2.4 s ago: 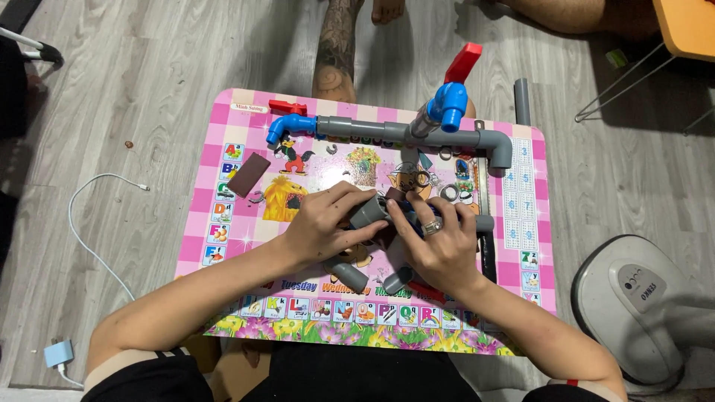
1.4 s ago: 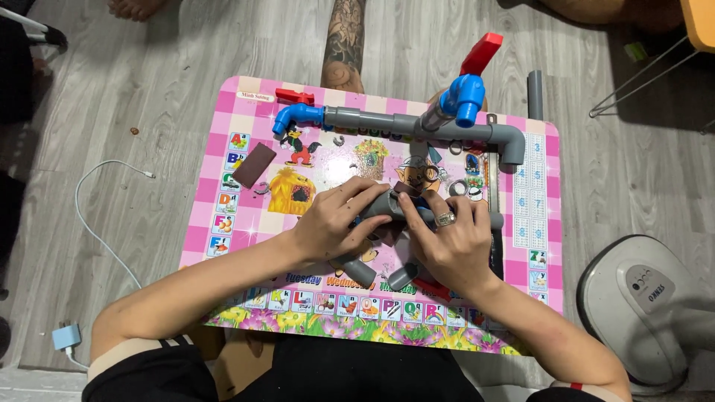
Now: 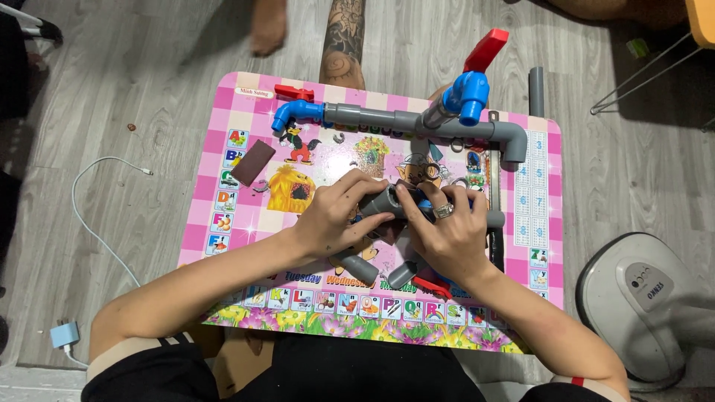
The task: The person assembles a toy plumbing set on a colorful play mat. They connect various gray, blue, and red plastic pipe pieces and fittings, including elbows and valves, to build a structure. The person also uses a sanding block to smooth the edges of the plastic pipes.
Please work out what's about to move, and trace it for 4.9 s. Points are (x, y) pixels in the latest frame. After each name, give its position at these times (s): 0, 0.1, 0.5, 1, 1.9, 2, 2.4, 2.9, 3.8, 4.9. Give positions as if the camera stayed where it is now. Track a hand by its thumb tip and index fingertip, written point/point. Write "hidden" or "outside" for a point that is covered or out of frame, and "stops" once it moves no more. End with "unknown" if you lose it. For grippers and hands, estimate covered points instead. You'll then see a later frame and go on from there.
gray plastic pipe fitting: (381, 203) (380, 203) (381, 202) (384, 197) (385, 201) (384, 201) (384, 198) (385, 202) (375, 190) (362, 165)
blue-handled cutting pliers: (422, 205) (422, 205) (427, 207) (430, 202) (430, 204) (431, 205) (440, 208) (437, 207) (439, 196) (432, 208)
gray pipe with tee fitting: (483, 219) (483, 219) (416, 215) (414, 215) (413, 214) (413, 214) (413, 214) (413, 214) (413, 214) (410, 202)
left hand: (390, 212)/(385, 185) (388, 212)/(386, 186) (382, 206)/(391, 184) (380, 198)/(395, 178) (379, 202)/(396, 183) (378, 202)/(398, 184) (379, 202)/(393, 181) (388, 213)/(397, 184) (382, 201)/(388, 168) (379, 200)/(391, 184)
right hand: (413, 207)/(395, 185) (414, 209)/(393, 183) (425, 205)/(400, 183) (426, 205)/(408, 189) (426, 206)/(404, 188) (428, 207)/(404, 187) (428, 203)/(411, 189) (419, 204)/(404, 189) (425, 198)/(412, 181) (415, 213)/(398, 189)

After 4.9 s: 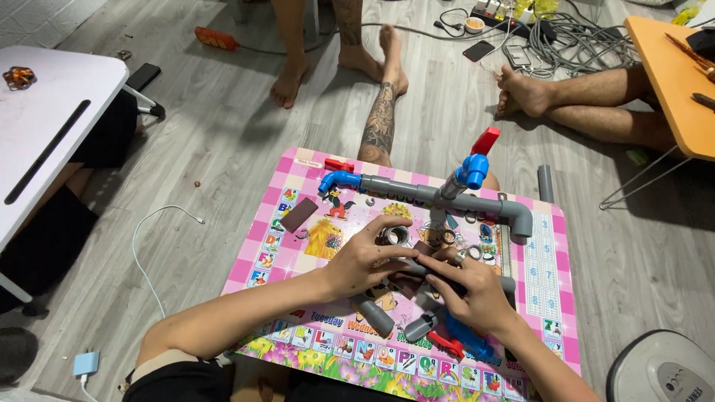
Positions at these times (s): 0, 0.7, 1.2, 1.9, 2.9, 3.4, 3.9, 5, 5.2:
gray plastic pipe fitting: (392, 237) (394, 243) (396, 247) (393, 237) (394, 240) (393, 238) (393, 240) (413, 239) (414, 238)
left hand: (404, 267)/(415, 254) (402, 273)/(412, 265) (408, 272)/(409, 271) (406, 265)/(403, 262) stops
right hand: (434, 283)/(420, 260) (433, 292)/(417, 270) (439, 290)/(424, 274) (443, 271)/(440, 257) stops

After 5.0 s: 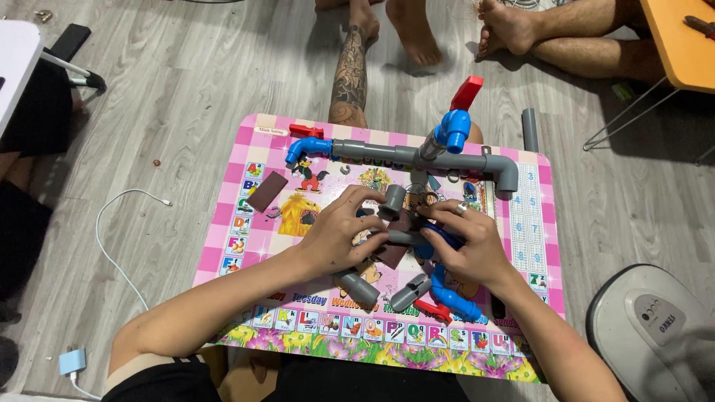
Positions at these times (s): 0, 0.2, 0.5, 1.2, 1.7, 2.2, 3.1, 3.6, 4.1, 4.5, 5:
gray plastic pipe fitting: (390, 202) (391, 201) (391, 200) (384, 200) (376, 212) (379, 226) (382, 235) (380, 227) (375, 236) (379, 238) (378, 227)
blue-handled cutting pliers: (441, 233) (442, 233) (440, 234) (440, 233) (435, 240) (427, 237) (420, 239) (426, 233) (412, 238) (411, 241) (422, 236)
gray pipe with tee fitting: (409, 239) (409, 238) (409, 239) (409, 239) (407, 241) (412, 242) (452, 245) stops
left hand: (386, 234)/(381, 232) (388, 233)/(386, 230) (387, 233)/(393, 220) (398, 248)/(399, 207) (380, 219)/(385, 192) (380, 230)/(387, 209) (392, 243)/(389, 219) (385, 234)/(388, 209) (384, 244)/(377, 222) (387, 250)/(379, 238) (386, 232)/(387, 213)
right hand: (426, 227)/(424, 217) (424, 229)/(423, 216) (424, 229)/(424, 216) (424, 228)/(421, 213) (420, 233)/(414, 215) (415, 237)/(407, 222) (417, 243)/(401, 215) (414, 242)/(406, 214) (408, 242)/(394, 230) (407, 248)/(394, 233) (419, 239)/(408, 226)

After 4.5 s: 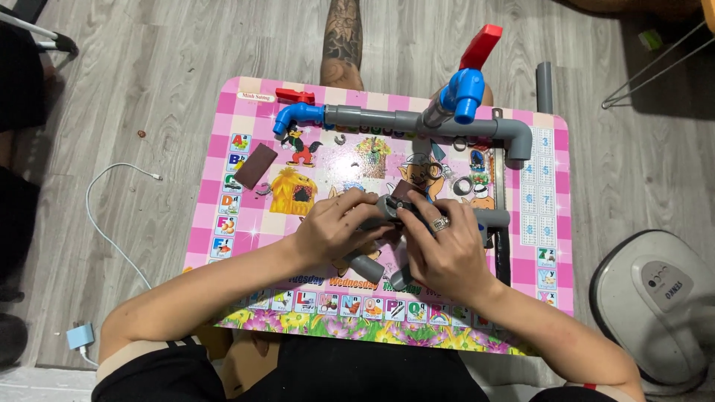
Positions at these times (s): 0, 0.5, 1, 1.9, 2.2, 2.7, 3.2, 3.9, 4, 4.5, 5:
gray plastic pipe fitting: (380, 211) (379, 199) (378, 191) (378, 210) (379, 210) (377, 212) (383, 218) (380, 227) (381, 225) (373, 230) (374, 228)
blue-handled cutting pliers: (416, 214) (428, 209) (432, 203) (414, 229) (412, 228) (408, 229) (417, 233) (418, 240) (418, 239) (420, 247) (420, 246)
left hand: (389, 224)/(379, 212) (388, 205)/(388, 184) (381, 198)/(389, 169) (389, 225)/(388, 192) (397, 227)/(392, 190) (393, 226)/(387, 192) (400, 230)/(396, 201) (407, 225)/(387, 239) (411, 222)/(389, 240) (404, 223)/(385, 239) (403, 223)/(388, 238)
right hand: (411, 222)/(396, 206) (424, 212)/(412, 198) (424, 203)/(417, 188) (411, 236)/(403, 211) (411, 236)/(405, 211) (409, 240)/(404, 217) (414, 245)/(409, 221) (417, 249)/(408, 228) stops

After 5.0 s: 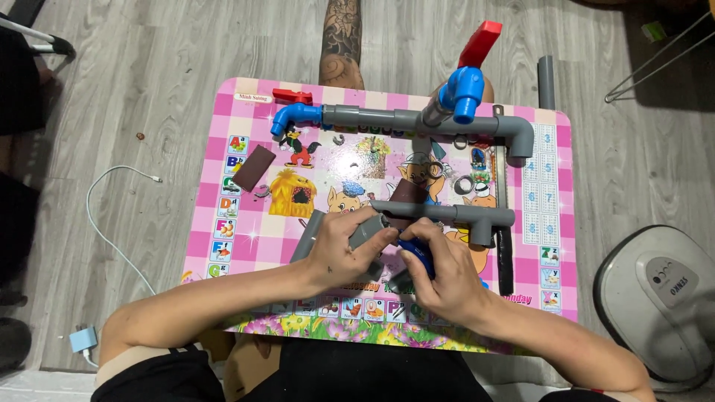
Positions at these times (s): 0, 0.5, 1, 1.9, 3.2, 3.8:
gray plastic pipe fitting: (366, 231) (368, 201) (370, 199) (374, 206) (381, 217) (384, 215)
blue-handled cutting pliers: (414, 249) (430, 225) (421, 209) (419, 222) stops
left hand: (395, 227)/(382, 241) (376, 217)/(368, 188) (379, 211)/(379, 183) (376, 211)/(378, 188) (386, 228)/(382, 198) (386, 222)/(388, 196)
right hand: (406, 249)/(401, 234) (421, 227)/(425, 207) (411, 213)/(412, 199) (406, 220)/(419, 199) (408, 222)/(412, 196) (413, 221)/(420, 196)

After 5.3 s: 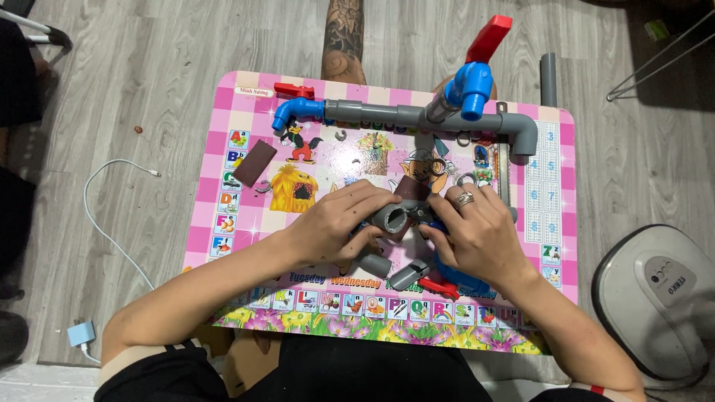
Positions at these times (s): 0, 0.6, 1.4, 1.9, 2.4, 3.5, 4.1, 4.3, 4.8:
left hand: (387, 225)/(398, 198) (388, 229)/(400, 202) (378, 225)/(400, 202) (389, 222)/(392, 189) (380, 211)/(397, 189) (388, 213)/(392, 190) (387, 217)/(390, 192) (386, 217)/(391, 194) (382, 211)/(388, 192)

